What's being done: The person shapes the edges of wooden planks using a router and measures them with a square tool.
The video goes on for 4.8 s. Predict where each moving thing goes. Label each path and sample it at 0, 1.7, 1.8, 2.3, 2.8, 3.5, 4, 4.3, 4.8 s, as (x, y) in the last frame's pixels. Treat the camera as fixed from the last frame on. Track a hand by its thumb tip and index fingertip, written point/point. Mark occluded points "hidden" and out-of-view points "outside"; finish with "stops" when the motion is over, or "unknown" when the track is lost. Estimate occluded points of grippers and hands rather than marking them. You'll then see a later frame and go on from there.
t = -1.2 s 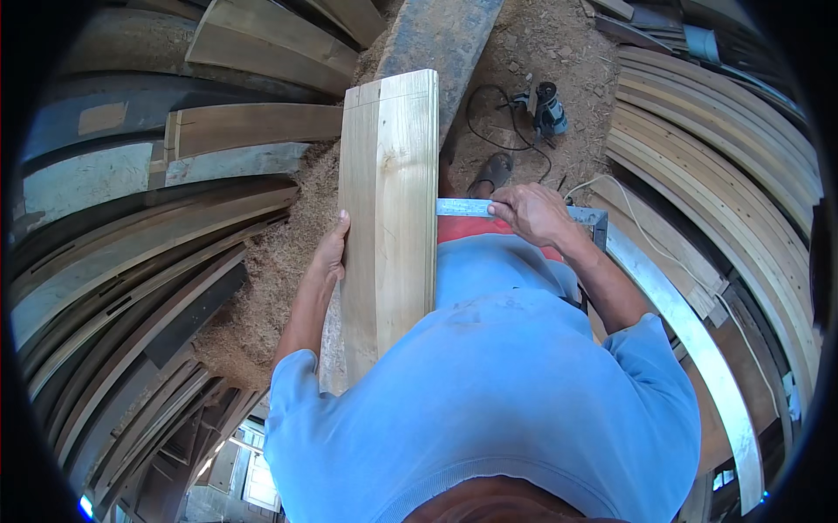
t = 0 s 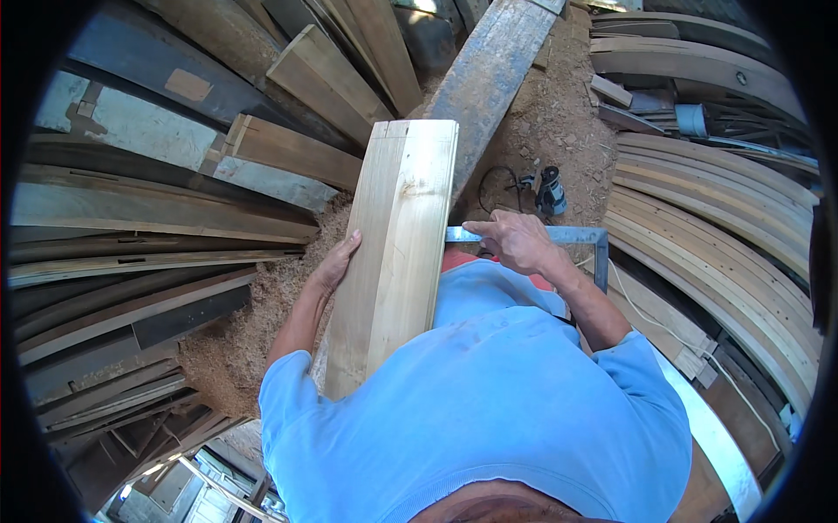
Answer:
pale grooved wooden panel: (395, 242) (401, 275) stops
metal try square: (570, 235) (548, 251) stops
left hand: (358, 231)/(374, 236) (363, 265)/(380, 266) stops
right hand: (485, 246)/(471, 228) (471, 261)/(464, 246) stops

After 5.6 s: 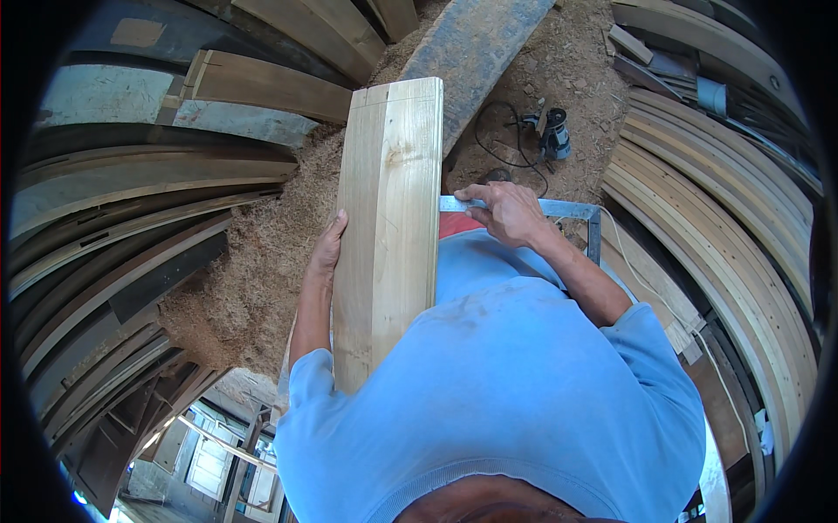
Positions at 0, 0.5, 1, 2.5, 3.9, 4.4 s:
pale grooved wooden panel: (388, 221) (391, 212) (394, 203) (429, 117) (415, 151) (387, 158)
metal try square: (560, 208) (560, 211) (477, 200) (505, 193) (575, 129) (526, 64)
right hand: (472, 213)/(464, 195) (473, 214)/(465, 196) (473, 216)/(480, 182) (467, 107)/(477, 112) (557, 138)/(557, 147) (512, 80)/(507, 94)

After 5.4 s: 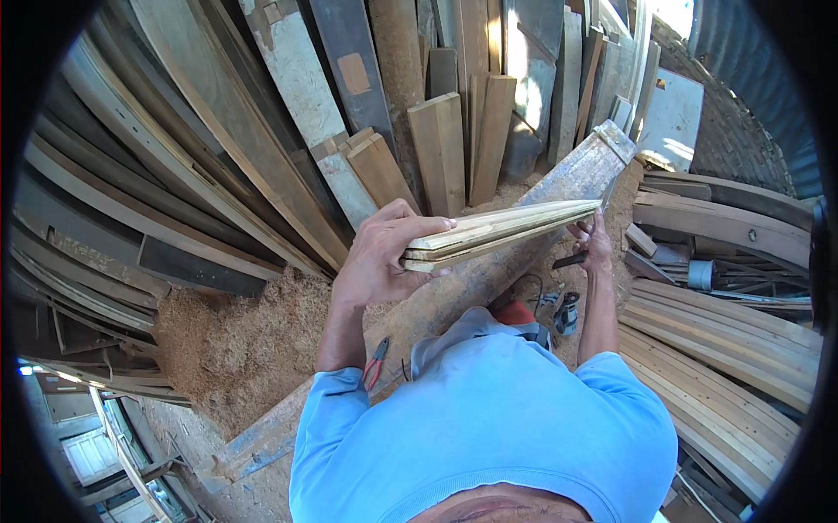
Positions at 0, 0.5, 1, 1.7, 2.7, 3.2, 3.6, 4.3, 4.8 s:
pale grooved wooden panel: (504, 233) (484, 238) (373, 271) (332, 262) (332, 226) (326, 222) stops
metal try square: (596, 225) (575, 221) (456, 195) (470, 215) (529, 239) (488, 230) (378, 292) (327, 378) (328, 367)
left hand: (446, 272)/(452, 224) (409, 280)/(404, 234) (296, 322)/(283, 279) (306, 264)/(300, 247) (320, 205)/(299, 177) (405, 252)/(390, 216) (385, 302)/(379, 296) (360, 381)/(346, 380) (358, 333)/(351, 335)
right hand: (600, 207)/(582, 216) (567, 191)/(566, 203) (452, 205)/(453, 214) (478, 236)/(479, 246) (521, 240)/(519, 247) (476, 241)/(474, 243) (423, 262)/(424, 271) (478, 275)/(480, 282) (500, 287)/(499, 295)

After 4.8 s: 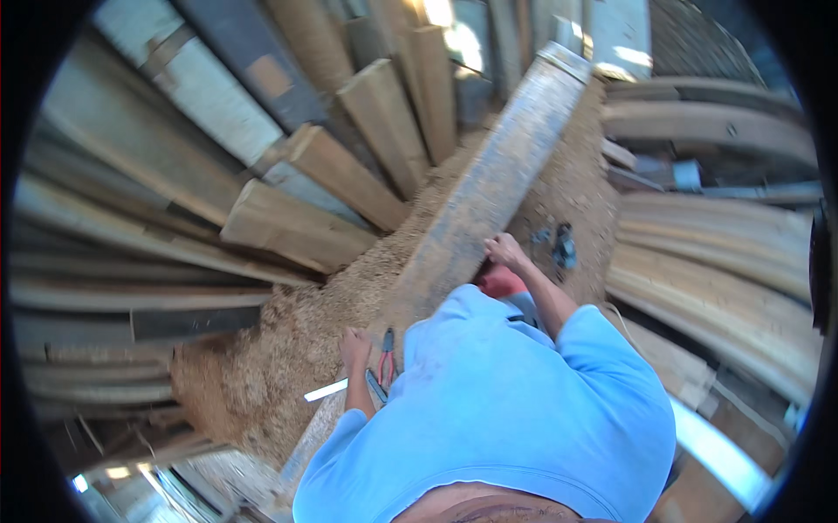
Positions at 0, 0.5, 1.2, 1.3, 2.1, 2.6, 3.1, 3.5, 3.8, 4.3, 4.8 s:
pale grooved wooden panel: (296, 230) (296, 230) (296, 230) (304, 229) (308, 256) (328, 281) (317, 259) (319, 254) (317, 259) (320, 260) (311, 252)
long wooden board: (138, 144) (138, 144) (138, 144) (138, 144) (138, 144) (138, 144) (138, 144) (252, 98) (261, 84) (203, 133) (165, 183)
left hand: (361, 330)/(355, 333) (445, 271)/(435, 257) (332, 208)/(302, 198) (288, 208)/(257, 196) (290, 253)/(264, 250) (316, 293)/(292, 292) (301, 264)/(277, 262) (308, 258)/(285, 259) (314, 261)/(292, 260) (322, 263)/(300, 261) (309, 254)/(286, 256)
right hand: (488, 242)/(490, 250) (526, 265)/(524, 270) (528, 214)/(537, 201) (507, 213)/(522, 197) (501, 229)/(524, 201) (504, 231)/(527, 202) (486, 210)/(502, 198) (279, 32)/(294, 25) (294, 21)/(305, 17) (204, 100)/(202, 76) (281, 161)/(280, 150)

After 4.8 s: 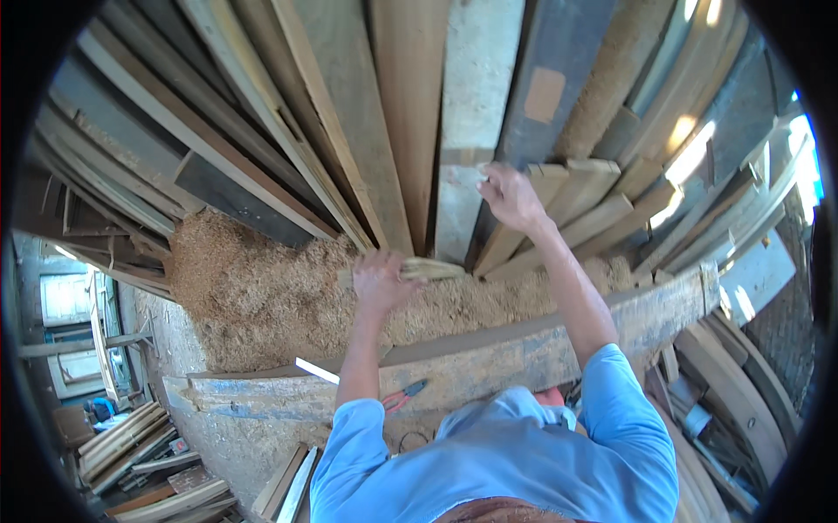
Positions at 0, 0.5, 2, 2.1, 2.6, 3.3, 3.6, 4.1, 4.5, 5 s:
pale grooved wooden panel: (419, 271) (422, 255) (475, 221) (474, 221) (473, 203) stops
short narrow wooden plank: (566, 237) (566, 237) (566, 237) (566, 237) (566, 237) (566, 237) (571, 239) (604, 240) (551, 239) (544, 236)
left hand: (424, 281)/(401, 264) (420, 244)/(400, 221) (476, 194)/(479, 168) (472, 200)/(476, 171) (541, 327)/(547, 298) (595, 206)/(606, 171) (612, 225)/(625, 193) (616, 241)/(625, 220) (557, 226)/(565, 192) (536, 212)/(537, 184)
right hand: (479, 185)/(482, 170) (560, 326)/(563, 320) (557, 355)/(559, 354) (558, 360)/(557, 360) (561, 383)/(560, 381) (567, 360)/(596, 349) (564, 364)/(595, 353) (566, 368)/(598, 357) (566, 365)/(599, 353) (594, 275)/(604, 264)

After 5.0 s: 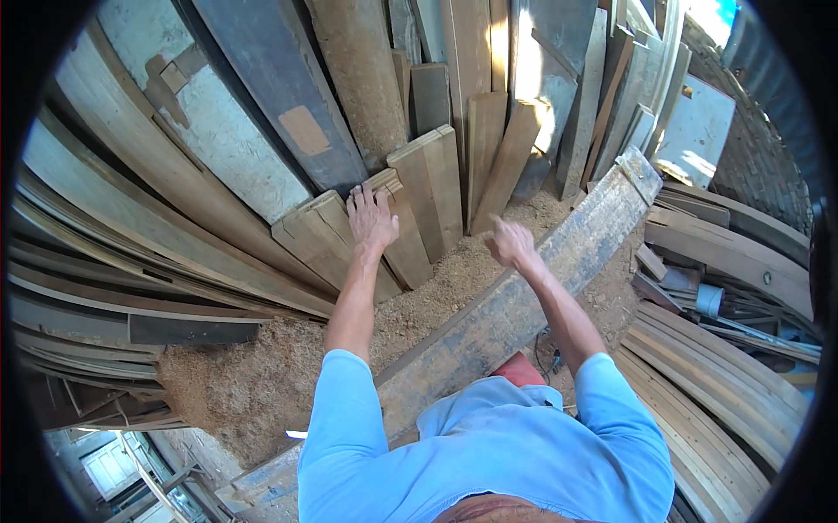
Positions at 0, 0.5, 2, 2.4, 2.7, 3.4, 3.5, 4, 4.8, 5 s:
short narrow wooden plank: (406, 239) (403, 228) (401, 217) (475, 224) stops
two-tone wide wooden panel: (431, 187) (430, 188) (456, 263) (463, 269) (495, 227) (508, 275) (506, 266) (443, 291) (487, 319) (511, 302)
left hand: (395, 218)/(380, 193) (397, 222)/(378, 194) (418, 282)/(399, 250) (459, 291)/(453, 270) (462, 257)/(453, 237) (491, 255)/(489, 231) (482, 252)/(476, 231) (298, 332)/(295, 300) (385, 383)/(399, 376) (411, 364)/(431, 360)
right hand: (487, 244)/(496, 226) (437, 167)/(433, 129) (482, 265)/(476, 256) (493, 282)/(482, 247) (557, 249)/(583, 217) (539, 291)/(524, 275) (539, 287)/(527, 273) (470, 318)/(493, 273) (509, 291)/(523, 274) (557, 310)/(573, 301)

